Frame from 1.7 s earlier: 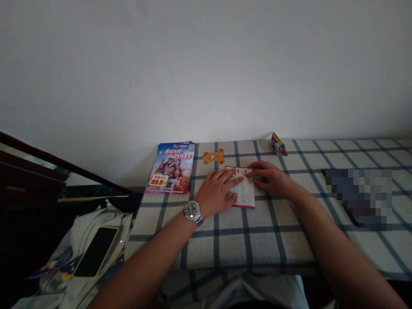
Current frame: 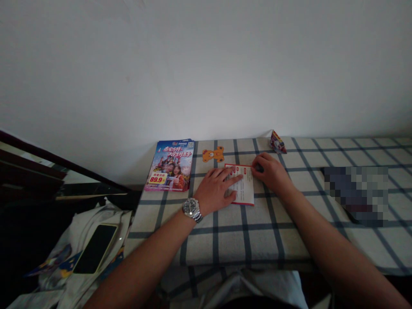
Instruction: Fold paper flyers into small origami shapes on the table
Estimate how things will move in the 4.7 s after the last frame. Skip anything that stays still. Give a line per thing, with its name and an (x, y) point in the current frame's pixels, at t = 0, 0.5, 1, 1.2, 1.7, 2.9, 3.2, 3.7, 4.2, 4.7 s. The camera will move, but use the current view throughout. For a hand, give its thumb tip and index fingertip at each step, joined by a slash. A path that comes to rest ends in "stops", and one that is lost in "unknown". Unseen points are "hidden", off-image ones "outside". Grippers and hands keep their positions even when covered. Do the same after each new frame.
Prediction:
red and white paper flyer: (239, 184) (240, 184) (239, 185) (240, 185) (234, 184) (228, 166) (235, 165) (240, 167) (242, 170) (242, 170)
left hand: (236, 192)/(243, 177) (236, 192)/(243, 177) (236, 192)/(243, 177) (236, 194)/(242, 178) (235, 191)/(240, 179) (236, 192)/(239, 180) (235, 189)/(237, 179) (233, 187)/(236, 176) (233, 187)/(236, 177) (231, 186)/(235, 173)
right hand: (253, 168)/(253, 169) (254, 165)/(255, 166) (250, 171)/(251, 170) (250, 171)/(250, 170) (247, 174)/(246, 171) (246, 175)/(240, 171) (245, 177)/(243, 178) (243, 179)/(239, 176) (239, 187)/(235, 176) (239, 188)/(235, 175)

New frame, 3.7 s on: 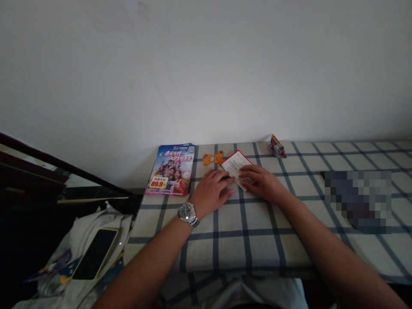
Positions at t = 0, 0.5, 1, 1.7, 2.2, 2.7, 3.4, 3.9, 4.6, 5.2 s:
left hand: (233, 191)/(236, 180) (233, 191)/(236, 180) (232, 190)/(235, 177) (229, 187)/(232, 176) (225, 182)/(231, 175) (227, 186)/(232, 176) (223, 181)/(230, 176) (222, 179)/(229, 174) (222, 179)/(228, 172) (221, 178)/(227, 170)
right hand: (243, 183)/(239, 179) (240, 191)/(236, 180) (239, 192)/(235, 179) (240, 194)/(235, 181) stops

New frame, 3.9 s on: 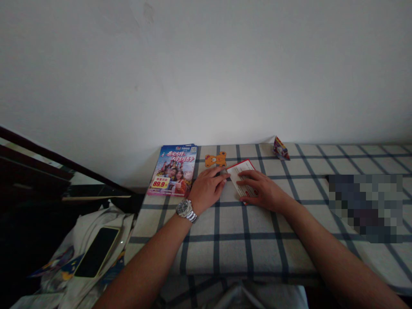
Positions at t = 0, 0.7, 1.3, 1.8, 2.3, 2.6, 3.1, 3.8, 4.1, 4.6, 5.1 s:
left hand: (224, 181)/(231, 175) (224, 180)/(230, 173) (223, 179)/(229, 172) (225, 181)/(230, 172) (229, 188)/(233, 177) (230, 189)/(235, 181) (231, 191)/(231, 180) (235, 202)/(231, 180) (235, 204)/(231, 181) (236, 207)/(231, 180) (231, 191)/(230, 179)
right hand: (243, 199)/(237, 185) (243, 199)/(237, 185) (242, 199)/(237, 185) (242, 198)/(237, 185) (243, 199)/(237, 185) (243, 198)/(236, 184) (244, 189)/(238, 181) (244, 188)/(239, 177) stops

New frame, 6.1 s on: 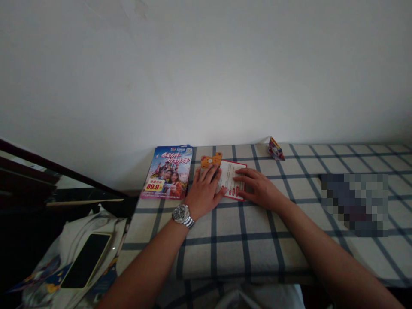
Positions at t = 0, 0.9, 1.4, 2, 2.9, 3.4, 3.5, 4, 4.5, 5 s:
left hand: (225, 188)/(223, 172) (222, 199)/(223, 189) (224, 192)/(224, 188) (223, 186)/(224, 183) (221, 187)/(221, 186) (221, 186)/(222, 171) (221, 186)/(223, 170) (221, 186)/(221, 174) (220, 187)/(222, 178) (222, 183)/(222, 180)
right hand: (239, 192)/(233, 180) (241, 190)/(234, 180) (240, 198)/(234, 185) (241, 191)/(238, 185) (243, 184)/(242, 181) (243, 180)/(242, 179) (243, 180)/(241, 177) (241, 178)/(239, 172) (239, 182)/(239, 176) (240, 182)/(240, 174)

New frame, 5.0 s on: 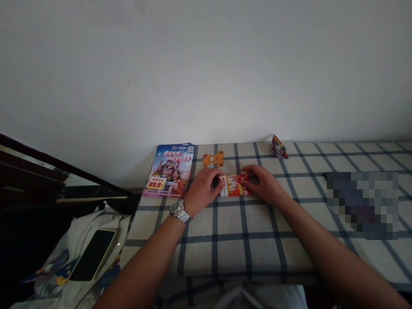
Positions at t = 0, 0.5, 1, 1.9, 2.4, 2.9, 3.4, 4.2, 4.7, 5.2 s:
red and white paper flyer: (234, 185) (234, 185) (233, 183) (237, 187) (237, 187) (237, 188) (237, 188) (237, 192) (239, 199) (239, 201)
left hand: (223, 182)/(224, 178) (223, 182)/(225, 176) (223, 178)/(225, 174) (226, 180)/(229, 176) (225, 181)/(228, 176) (224, 180)/(231, 177) (228, 182)/(231, 178) (228, 183)/(233, 179) (233, 189)/(238, 186) (233, 191)/(239, 187)
right hand: (242, 181)/(242, 173) (243, 182)/(242, 180) (243, 182)/(242, 177) (240, 182)/(241, 181) (240, 183)/(239, 178) (240, 183)/(239, 179) (241, 182)/(239, 179) (240, 184)/(238, 182) (240, 189)/(238, 191) (239, 191)/(238, 194)

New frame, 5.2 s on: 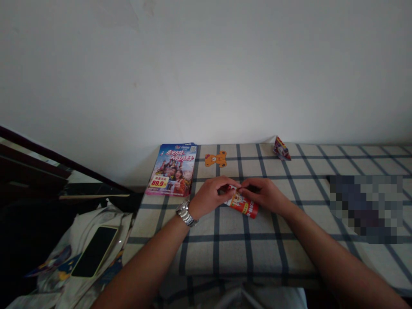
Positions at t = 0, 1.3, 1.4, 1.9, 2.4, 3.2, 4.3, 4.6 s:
red and white paper flyer: (241, 202) (243, 199) (243, 199) (244, 197) (244, 191) stops
left hand: (235, 191)/(241, 188) (233, 187)/(232, 189) (233, 187)/(232, 189) (234, 184)/(232, 182) (235, 185)/(230, 181) (234, 182)/(227, 180) (231, 177)/(227, 179) (232, 178)/(229, 177)
right hand: (241, 192)/(239, 194) (242, 189)/(242, 192) (241, 190)/(240, 193) (242, 186)/(243, 192) (245, 181)/(244, 184) (245, 180)/(245, 184) stops

